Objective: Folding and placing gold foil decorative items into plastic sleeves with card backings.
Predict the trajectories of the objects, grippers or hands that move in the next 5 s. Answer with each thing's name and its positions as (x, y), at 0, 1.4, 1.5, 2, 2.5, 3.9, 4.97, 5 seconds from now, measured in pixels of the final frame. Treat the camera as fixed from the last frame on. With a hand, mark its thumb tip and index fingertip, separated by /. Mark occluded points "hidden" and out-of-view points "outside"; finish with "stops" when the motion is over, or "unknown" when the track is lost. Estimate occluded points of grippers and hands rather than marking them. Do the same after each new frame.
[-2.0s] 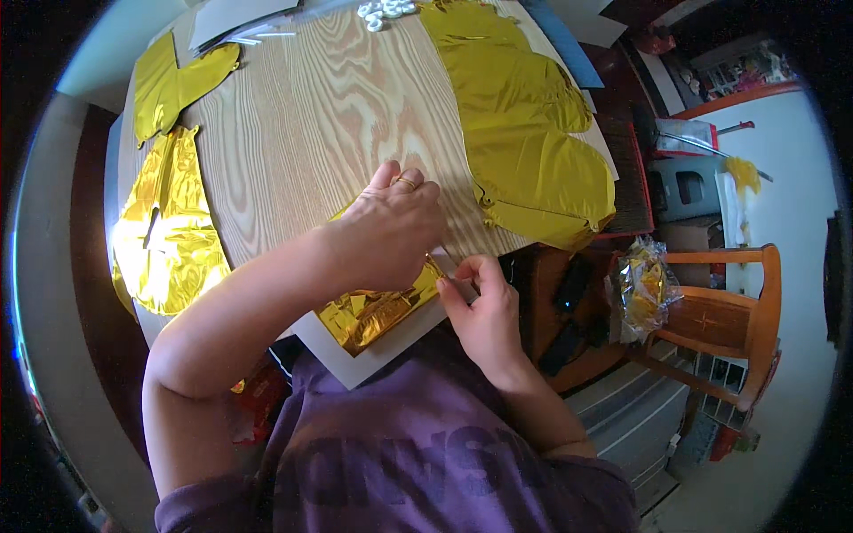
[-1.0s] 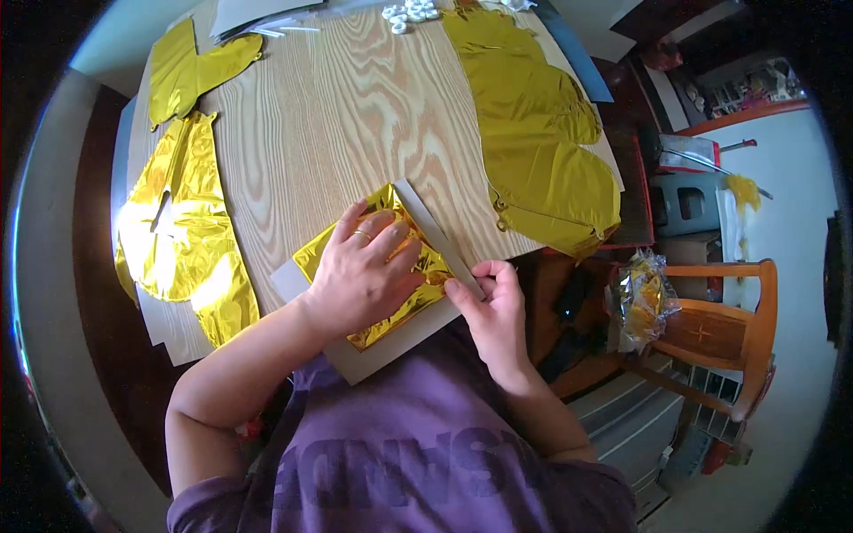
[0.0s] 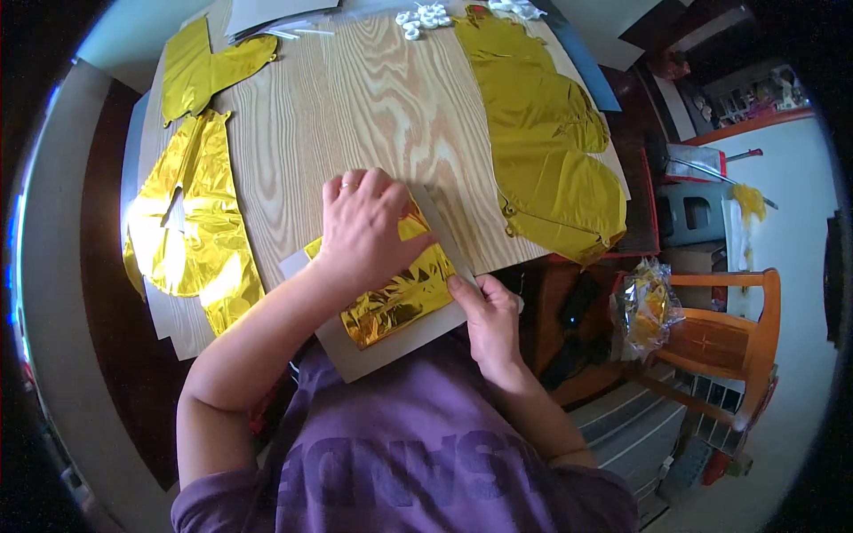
folded gold foil balloon: (386, 273) (387, 266) (387, 264) (390, 263) (394, 252) (390, 248) (387, 242) (388, 241)
grey backing card: (382, 282) (386, 276) (386, 274) (387, 273) (389, 263) (383, 264) stops
left hand: (428, 237)/(400, 210) (405, 190)/(390, 198) (404, 191)/(389, 198) (400, 197)/(376, 196) (404, 188)/(364, 185) (426, 277)/(415, 203) (461, 274)/(416, 194) (462, 274)/(414, 195)
right hand: (454, 276)/(452, 288) (457, 288)/(458, 290) (458, 289)/(459, 290) (459, 284)/(461, 289) (460, 270)/(480, 268) (404, 238)/(420, 174) stops

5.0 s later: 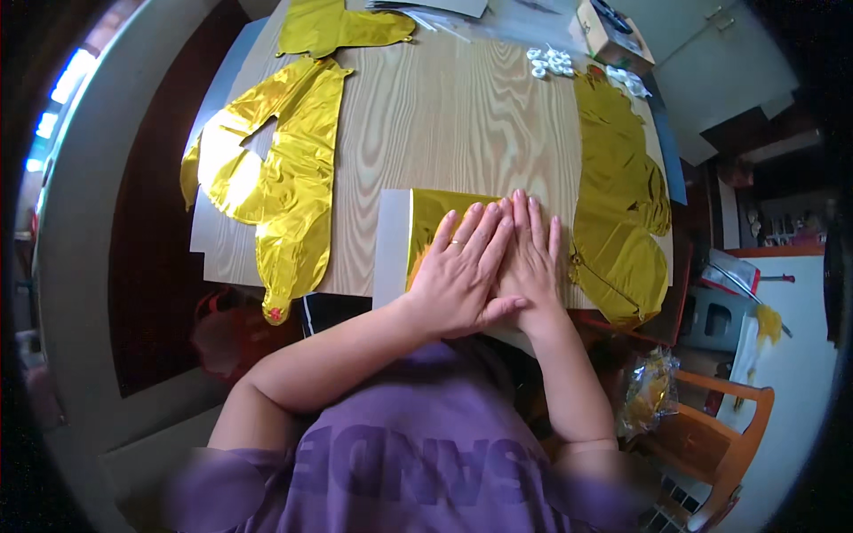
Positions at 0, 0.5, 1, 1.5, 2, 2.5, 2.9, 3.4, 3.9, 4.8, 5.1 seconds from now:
folded gold foil balloon: (462, 248) (463, 252) (462, 246) (467, 253) (459, 252) (466, 251) (462, 251) (465, 250) (464, 249) (475, 222) (471, 209)
grey backing card: (456, 263) (456, 263) (456, 263) (456, 263) (456, 263) (456, 263) (451, 262) (457, 261) (454, 261) (452, 268) (508, 337)
left hand: (521, 300)/(504, 216) (471, 303)/(441, 224) (521, 275)/(494, 198) (471, 275)/(440, 201) (436, 305)/(428, 204) (434, 282)/(433, 203) (418, 308)/(444, 247) (400, 305)/(446, 250) (397, 302)/(454, 249) (422, 225)/(435, 212) (431, 185)/(437, 174)

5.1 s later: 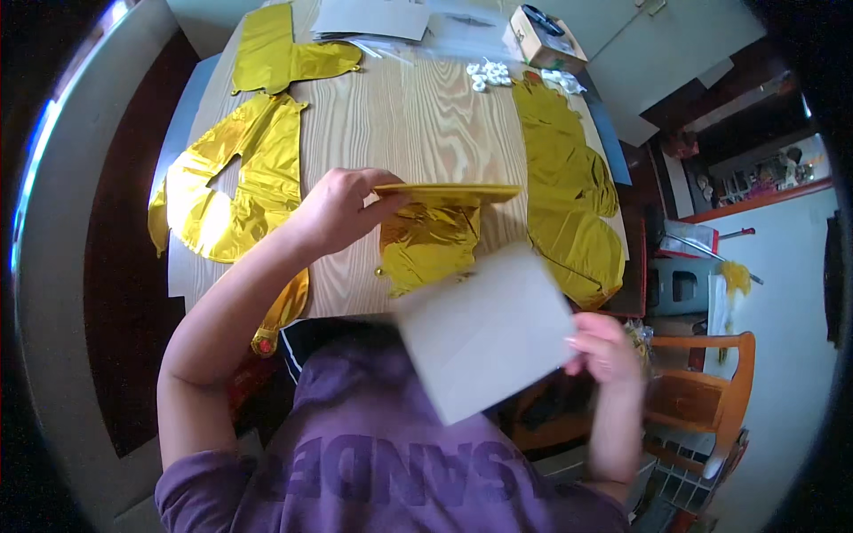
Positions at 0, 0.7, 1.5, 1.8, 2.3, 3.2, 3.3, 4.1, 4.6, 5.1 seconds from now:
folded gold foil balloon: (433, 220) (426, 251) (416, 234) (416, 245) (419, 245) (422, 227) (419, 223) (428, 233) (426, 214) (425, 200)
grey backing card: (485, 332) (428, 195) (412, 220) (417, 241) stops
left hand: (394, 203)/(397, 192) (388, 285)/(400, 260) (383, 270)/(389, 248) (379, 287)/(389, 260) (381, 287)/(392, 260) (380, 231)/(391, 219) (381, 225)/(388, 215) (386, 275)/(397, 246) (386, 239)/(396, 222) (393, 211)/(394, 203)
right hand: (570, 336)/(561, 336) (493, 227)/(498, 230) (433, 191)/(424, 163) (445, 177)/(447, 159) (478, 110)/(490, 114) (447, 314)/(439, 293) (447, 298)/(444, 288) (500, 226)/(503, 219) (431, 305)/(430, 284) (440, 248)/(432, 228)

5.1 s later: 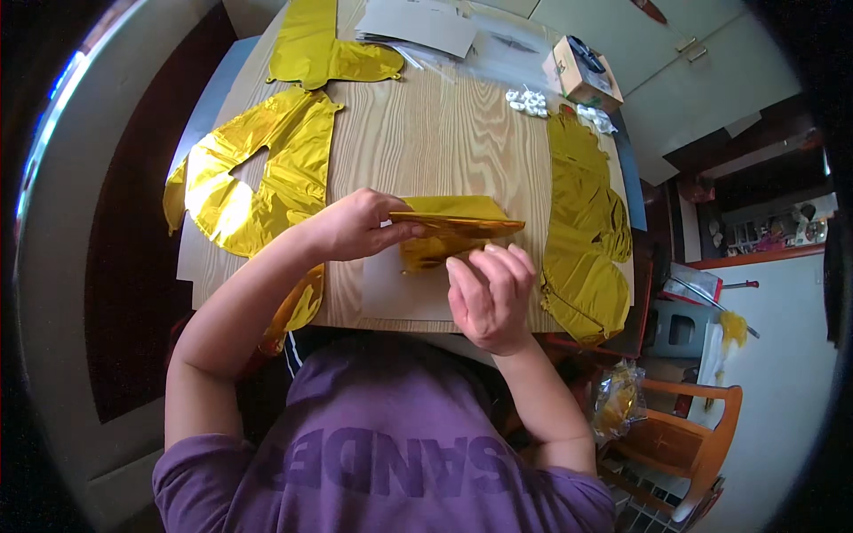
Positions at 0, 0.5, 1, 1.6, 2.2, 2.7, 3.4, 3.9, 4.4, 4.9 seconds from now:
folded gold foil balloon: (450, 227) (451, 231) (458, 225) (448, 243) (438, 263) (435, 265) (443, 265) stops
clear plastic sleeve with warning text: hidden hidden hidden hidden hidden hidden (507, 60) (508, 55) (502, 46) (455, 54)
left hand: (418, 233)/(419, 224) (418, 229)/(413, 221) (423, 231)/(425, 217) (403, 309)/(429, 252) (435, 302)/(434, 214) (429, 309)/(420, 229) (435, 311)/(424, 239) (426, 295)/(421, 231) (420, 286)/(418, 227) (463, 115)/(450, 89)
right hand: (458, 277)/(455, 259) (477, 278)/(472, 266) (466, 241)/(482, 234) (464, 245)/(481, 199) (437, 264)/(463, 213) (439, 270)/(464, 214) (510, 66)/(526, 71) (510, 62)/(528, 64) (530, 50)/(533, 57) (470, 86)/(467, 94)

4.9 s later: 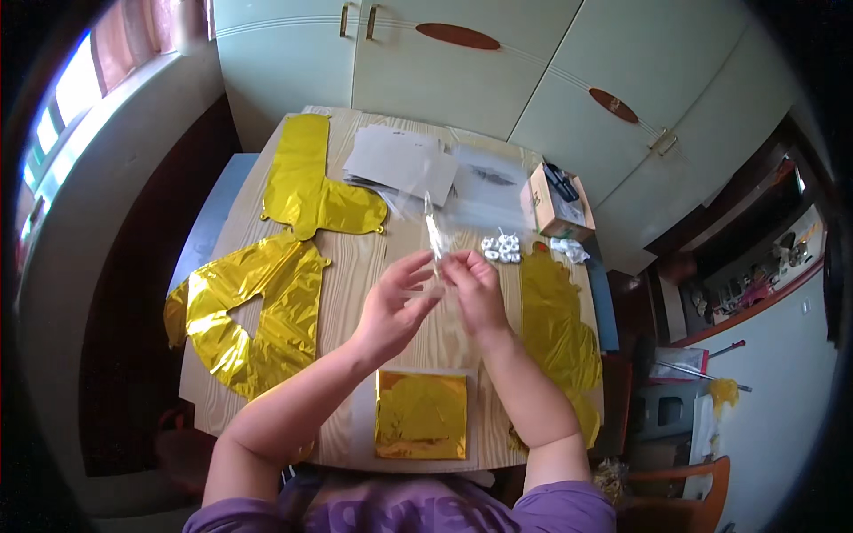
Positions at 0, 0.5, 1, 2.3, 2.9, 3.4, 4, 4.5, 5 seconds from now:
folded gold foil balloon: (421, 414) (421, 414) (421, 414) (421, 414) (421, 414) (421, 414) (421, 414) (422, 414) (415, 445)
grey backing card: (414, 418) (414, 418) (414, 418) (414, 418) (414, 418) (414, 418) (414, 418) (415, 417) (410, 448)
clear plastic sleeve with warning text: (433, 220) (413, 270) (398, 304) (397, 315) (396, 318) (402, 318) (406, 317) (408, 320) (397, 322)
left hand: (438, 290)/(428, 257) (404, 314)/(400, 303) (402, 344)/(405, 334) (401, 362)/(410, 342) (397, 364)/(409, 345) (398, 369)/(409, 349) (403, 354)/(411, 344) (408, 340)/(406, 336) (397, 352)/(394, 348)
right hand: (446, 254)/(443, 261) (410, 321)/(433, 283) (432, 356)/(430, 342) (481, 177)/(480, 180) (524, 195)/(521, 199) (540, 216)/(547, 217) (573, 252)/(579, 254) (435, 393)/(453, 358) (513, 474)/(520, 454)

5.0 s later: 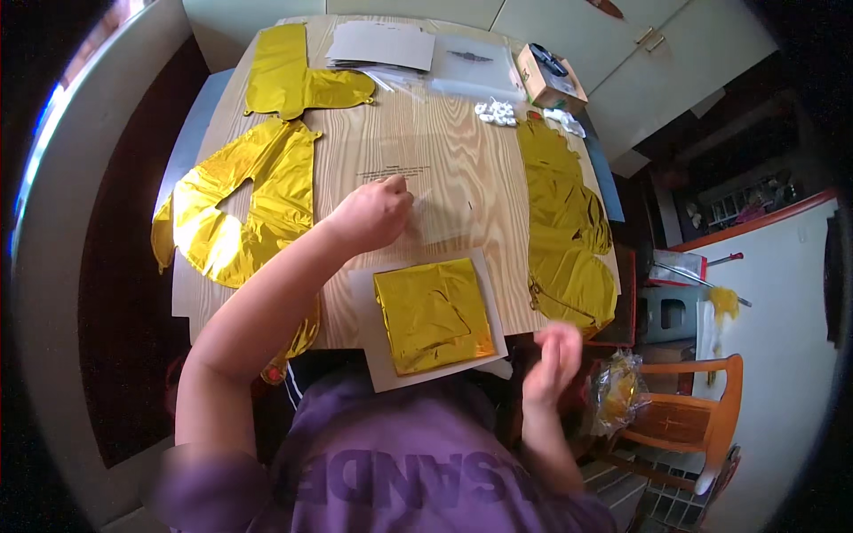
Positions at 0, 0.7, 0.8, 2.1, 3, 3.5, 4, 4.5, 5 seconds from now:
folded gold foil balloon: (433, 316) (472, 332) (491, 339) (438, 317) (457, 324) (443, 313) (415, 387) (416, 368) (423, 367)
grey backing card: (428, 320) (477, 340) (492, 351) (441, 329) (456, 334) (439, 327) (411, 392) (409, 375) (420, 364)
clear plastic sleeve with warning text: (400, 184) (392, 197) (405, 203) (421, 231) (428, 256) (426, 261) (422, 338) (421, 325) (423, 338)
left hand: (402, 216)/(398, 213) (397, 231)/(391, 229) (404, 238)/(397, 235) (395, 281)/(421, 263) (408, 303)/(423, 287) (341, 259)/(318, 218) (371, 328)/(394, 316) (343, 304)/(379, 325) (332, 368)/(361, 377)
right hand: (543, 337)/(546, 317) (489, 375)/(486, 365) (519, 380)/(516, 357) (466, 352)/(464, 334) (462, 358)/(464, 339) (451, 361)/(446, 339) (527, 341)/(485, 332) (493, 315)/(472, 312) (495, 373)/(474, 377)

